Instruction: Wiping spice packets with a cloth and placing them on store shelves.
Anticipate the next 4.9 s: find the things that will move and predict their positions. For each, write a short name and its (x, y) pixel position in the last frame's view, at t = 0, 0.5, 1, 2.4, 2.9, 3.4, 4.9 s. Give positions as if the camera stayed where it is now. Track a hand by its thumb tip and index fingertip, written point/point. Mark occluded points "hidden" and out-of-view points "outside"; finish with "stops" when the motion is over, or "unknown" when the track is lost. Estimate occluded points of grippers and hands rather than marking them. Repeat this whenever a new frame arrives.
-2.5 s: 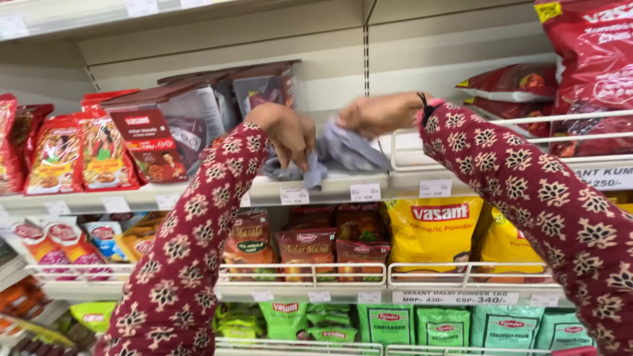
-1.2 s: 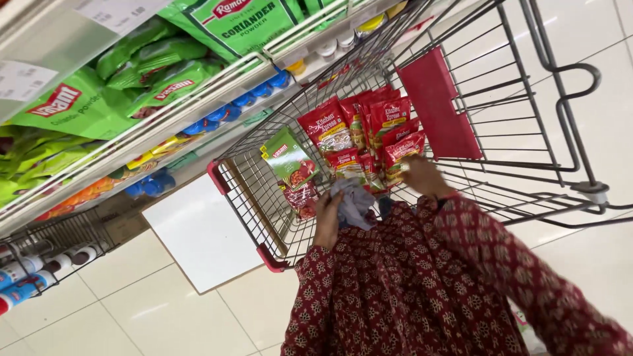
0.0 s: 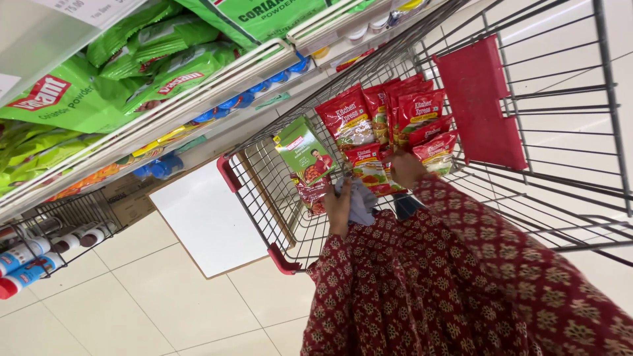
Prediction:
grey cloth: (360, 203) (356, 203) (363, 203) (388, 230) (367, 237) (367, 253) (384, 251)
red Kitchen Xpress spice packet: (368, 168) (373, 162) (386, 164) (425, 304) (400, 264) (417, 328) (418, 297)
left hand: (347, 181)/(347, 186) (339, 185)/(339, 184) (352, 189)/(353, 187) (423, 242)/(414, 221) (395, 245)/(377, 227) (395, 265)/(396, 251) (421, 267)/(423, 250)
right hand: (393, 168)/(385, 159) (379, 166)/(384, 161) (399, 164)/(396, 152) (455, 213)/(413, 194) (420, 215)/(416, 187) (451, 213)/(416, 187) (451, 230)/(437, 192)

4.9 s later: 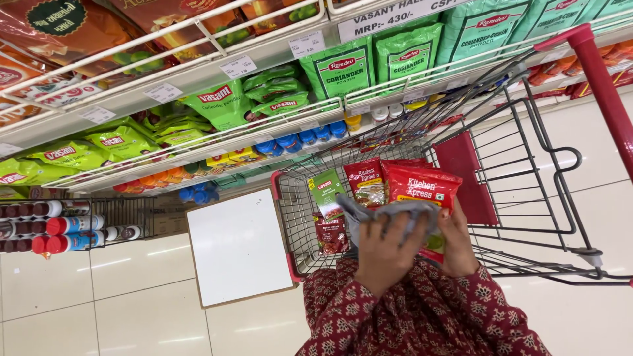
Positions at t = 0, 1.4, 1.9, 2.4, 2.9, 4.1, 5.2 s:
grey cloth: (391, 215) (398, 220) (394, 183) (390, 230) (383, 215) (381, 203) (381, 222)
left hand: (419, 232)/(422, 213) (438, 248)/(418, 211) (412, 203)/(401, 181) (434, 253)/(433, 230) (409, 231)/(399, 210) (397, 219)/(385, 202) (402, 236)/(400, 221)
right hand: (445, 209)/(435, 188) (456, 197)/(408, 198) (436, 204)/(410, 202) (460, 184)/(408, 176) (460, 182)/(414, 172) (449, 191)/(408, 188) (469, 179)/(410, 171)

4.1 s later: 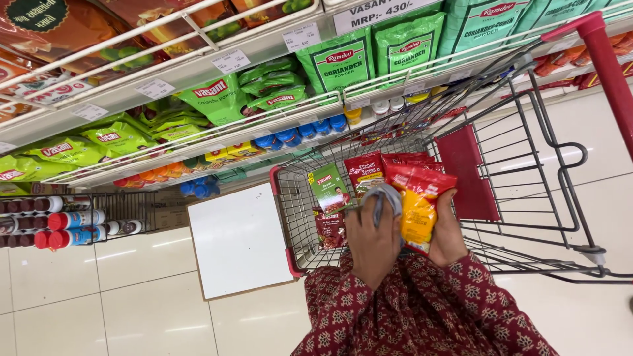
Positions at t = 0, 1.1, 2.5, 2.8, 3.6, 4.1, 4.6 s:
grey cloth: (382, 201) (381, 219) hidden hidden hidden hidden hidden
left hand: (397, 217)/(385, 199) (403, 234)/(401, 219) outside unknown
right hand: (450, 189)/(409, 185) (471, 177)/(411, 169) unknown

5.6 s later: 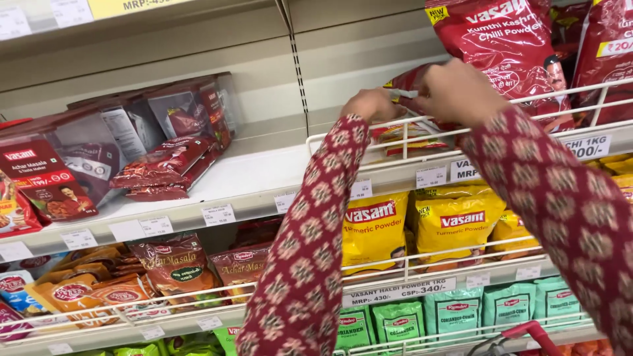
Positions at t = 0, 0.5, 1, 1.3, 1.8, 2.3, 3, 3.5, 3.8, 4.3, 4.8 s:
left hand: (405, 112)/(391, 109) (392, 129)/(393, 101) (394, 100)/(391, 90) (411, 207)/(418, 192) outside outside outside outside outside outside outside
right hand: (416, 105)/(425, 98) (415, 125)/(409, 118) (403, 107)/(407, 96) (450, 187)/(450, 185) outside outside outside outside outside outside outside

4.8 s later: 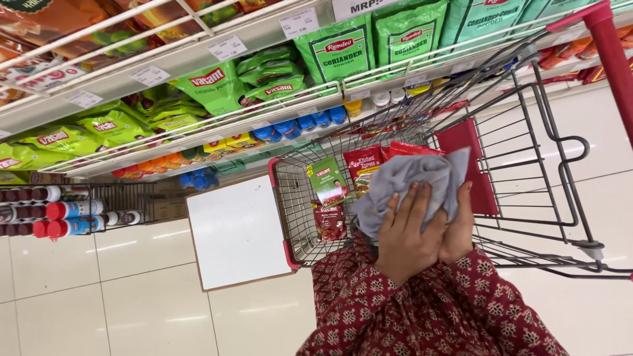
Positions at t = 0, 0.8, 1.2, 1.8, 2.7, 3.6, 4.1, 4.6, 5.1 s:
grey cloth: (408, 190) (385, 217) (395, 262) (377, 229) hidden hidden hidden (368, 191) (368, 191)
red Kitchen Xpress spice packet: (415, 163) (426, 197) (423, 214) (431, 178) hidden hidden outside hidden hidden
left hand: (444, 225)/(444, 210) (373, 195)/(375, 178) (400, 214)/(411, 202) (385, 224)/(390, 205) unknown
right hand: (470, 183)/(429, 173) (438, 199)/(430, 192) (436, 192)/(427, 176) (443, 165)/(438, 156) unknown

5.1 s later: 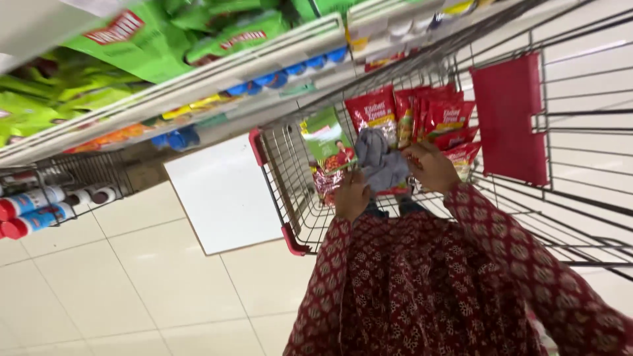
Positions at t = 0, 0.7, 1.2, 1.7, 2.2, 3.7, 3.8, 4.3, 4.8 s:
grey cloth: (380, 161) (375, 170) (314, 182) (359, 179) (402, 196) (407, 221) (414, 245) (370, 233) (380, 229)
red Kitchen Xpress spice packet: (394, 190) (394, 190) (394, 190) (393, 176) (441, 234) outside (507, 351) (464, 274) (471, 284)
left hand: (368, 185)/(362, 173) (368, 181)/(358, 176) (299, 191)/(300, 189) (333, 186)/(341, 194) (433, 224)/(436, 214) (401, 220)/(432, 202) (408, 228)/(438, 204) (399, 210)/(399, 200) (344, 195)/(355, 212)
right hand: (407, 161)/(405, 151) (400, 203)/(397, 194) (382, 205)/(394, 190) (387, 185)/(388, 179) (440, 193)/(425, 203) (473, 215)/(460, 202) (479, 207)/(467, 200) (437, 208)/(439, 189) (446, 205)/(451, 177)

